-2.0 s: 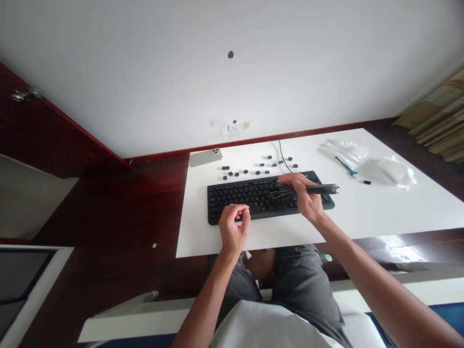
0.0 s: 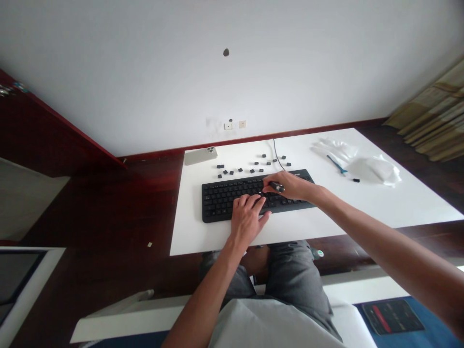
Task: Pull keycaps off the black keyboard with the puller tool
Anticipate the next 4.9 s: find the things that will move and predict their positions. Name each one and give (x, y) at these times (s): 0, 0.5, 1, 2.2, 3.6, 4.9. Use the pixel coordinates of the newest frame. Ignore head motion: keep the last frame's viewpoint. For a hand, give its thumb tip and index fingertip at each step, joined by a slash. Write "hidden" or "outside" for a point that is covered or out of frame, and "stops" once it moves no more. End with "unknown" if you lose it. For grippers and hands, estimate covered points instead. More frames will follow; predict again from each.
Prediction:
black keycap puller tool: (276, 187) (280, 184) (283, 180) (281, 207) (288, 215) (256, 204)
left hand: (269, 212)/(266, 200) (270, 215)/(267, 200) (268, 215)/(268, 201) (263, 196)/(266, 194) (263, 194)/(265, 191) (231, 206)/(233, 206)
right hand: (266, 190)/(268, 194) (264, 184)/(268, 188) (265, 186)/(270, 190) (266, 197)/(266, 199) (275, 195)/(270, 197) (262, 199)/(252, 198)

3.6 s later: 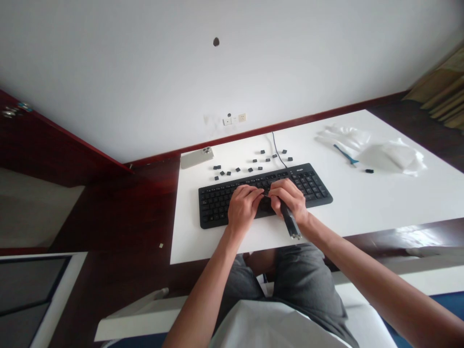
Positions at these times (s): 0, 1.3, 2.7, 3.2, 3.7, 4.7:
black keycap puller tool: (289, 218) (255, 205) (255, 207) (252, 217) (307, 168) (304, 187)
left hand: (262, 195)/(264, 191) (228, 210)/(230, 211) (227, 210)/(230, 210) (227, 210)/(230, 209) (229, 211)/(233, 210) (270, 202)/(266, 192)
right hand: (274, 196)/(269, 199) (262, 200)/(251, 200) (266, 200)/(250, 202) (261, 204)/(252, 205) (287, 164)/(277, 173) (279, 183)/(279, 188)

